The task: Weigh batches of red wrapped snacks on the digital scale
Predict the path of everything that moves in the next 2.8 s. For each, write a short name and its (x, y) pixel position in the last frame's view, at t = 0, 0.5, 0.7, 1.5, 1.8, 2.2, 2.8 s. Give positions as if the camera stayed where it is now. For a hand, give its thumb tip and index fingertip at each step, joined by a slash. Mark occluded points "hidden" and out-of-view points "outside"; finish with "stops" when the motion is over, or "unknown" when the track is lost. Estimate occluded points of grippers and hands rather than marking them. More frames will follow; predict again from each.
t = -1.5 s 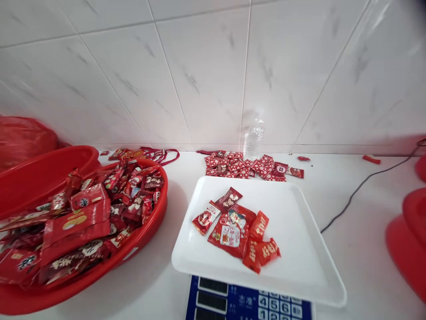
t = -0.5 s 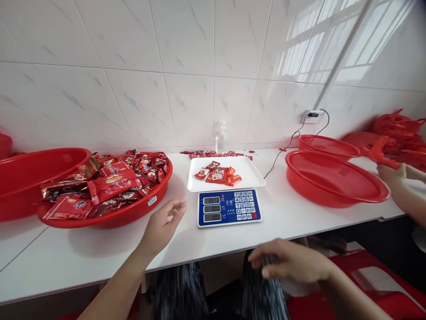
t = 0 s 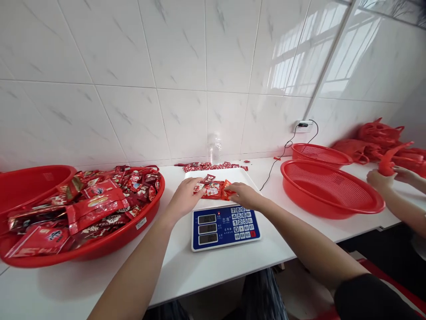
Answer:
red picture snack packet with orange candies: (216, 189) (216, 189) (216, 189) (215, 185) (272, 156) hidden hidden
pair of red-white and maroon candies: (204, 183) (204, 183) (204, 183) (204, 183) (204, 183) (204, 183) (194, 189)
left hand: (205, 188)/(205, 180) (186, 183)/(186, 179) (186, 186)/(185, 182) (185, 189)/(188, 185) (183, 188)/(185, 183) (182, 187)/(185, 184) (178, 188)/(182, 183)
right hand: (230, 196)/(224, 191) (297, 168)/(293, 164) (274, 171)/(276, 162) (215, 187)/(217, 187) (271, 159)/(275, 163) (282, 165)/(288, 163) (190, 194)/(189, 188)

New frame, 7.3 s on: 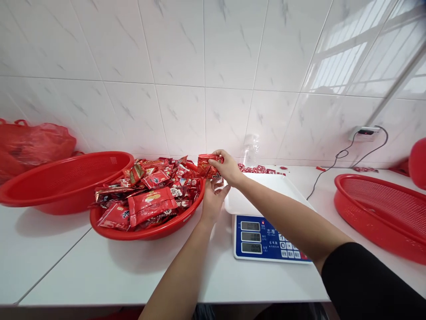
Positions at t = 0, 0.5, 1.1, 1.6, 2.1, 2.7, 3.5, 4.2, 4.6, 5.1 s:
red snack packet with gold print: (208, 164) (219, 176) (227, 178) (245, 187) (245, 185) (252, 169) (259, 197) stops
small red snack packet: hidden hidden (218, 184) (234, 194) (236, 195) (236, 195) (239, 191) stops
left hand: (227, 184)/(218, 176) (223, 180)/(223, 180) (233, 186)/(229, 178) (241, 196)/(238, 178) (242, 200)/(239, 179) (240, 202)/(239, 194) (237, 191)/(239, 187) (231, 186)/(234, 195) (232, 188)/(236, 189) unknown
right hand: (210, 160)/(212, 158) (239, 174)/(237, 166) (262, 181)/(255, 173) (249, 194)/(240, 178) (254, 179)/(248, 178) (258, 171)/(251, 167) (249, 181)/(244, 179) (256, 176)/(257, 185) (229, 178)/(225, 172) (180, 200)/(177, 189)

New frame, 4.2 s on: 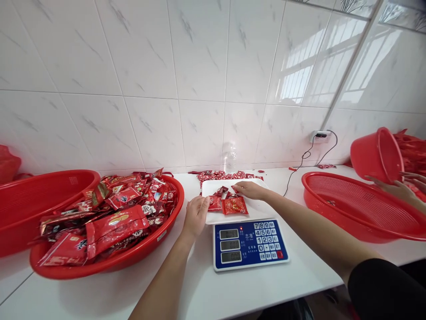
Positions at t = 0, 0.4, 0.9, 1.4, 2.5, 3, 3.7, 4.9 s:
maroon candy with white lettering: hidden hidden hidden (162, 188) (225, 182) (227, 185) (230, 191) (230, 191)
bunch of dark red candies: hidden hidden hidden hidden (198, 194) (214, 200) (200, 190) (209, 194)
right hand: (232, 185)/(235, 194) (205, 190)/(202, 185) (153, 221)/(151, 209) (161, 196)/(161, 194) (231, 184)/(229, 181) (223, 206)/(214, 198) (238, 188)/(234, 180) (214, 200)/(209, 200)

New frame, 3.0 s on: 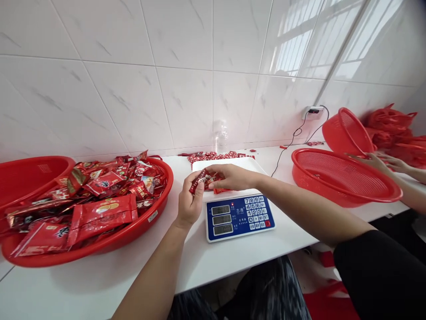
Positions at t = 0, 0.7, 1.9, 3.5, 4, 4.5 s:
bunch of dark red candies: (201, 180) (185, 172) (196, 175) (178, 171) stops
left hand: (201, 184)/(199, 172) (192, 180)/(194, 173) (205, 185)/(200, 175) (183, 175)/(182, 180) stops
right hand: (210, 186)/(201, 178) (227, 167)/(222, 160) (201, 181)/(195, 180) (218, 164)/(215, 157) (209, 178)/(208, 165) (208, 184)/(206, 177)

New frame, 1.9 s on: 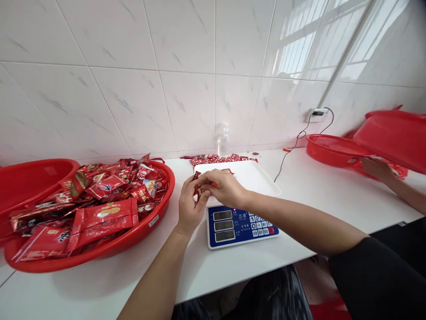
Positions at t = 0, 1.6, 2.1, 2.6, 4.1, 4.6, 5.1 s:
bunch of dark red candies: (198, 180) (180, 175) (179, 174) (181, 175) (185, 173) (187, 176) hidden
left hand: (207, 190)/(203, 180) (185, 180)/(184, 184) (183, 178)/(182, 184) (185, 178)/(185, 184) (190, 177)/(188, 182) (193, 179)/(191, 181) unknown
right hand: (203, 186)/(197, 185) (220, 168)/(218, 161) (212, 183)/(211, 168) (210, 188)/(209, 180) unknown

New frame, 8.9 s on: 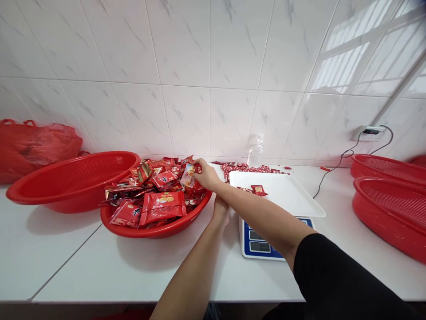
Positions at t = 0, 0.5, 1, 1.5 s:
pale and red snack packets: (190, 174) (248, 165) (260, 174) (250, 175)
right hand: (196, 175)/(193, 165) (251, 166)/(251, 155) (264, 176)/(263, 165) (257, 176)/(254, 164)

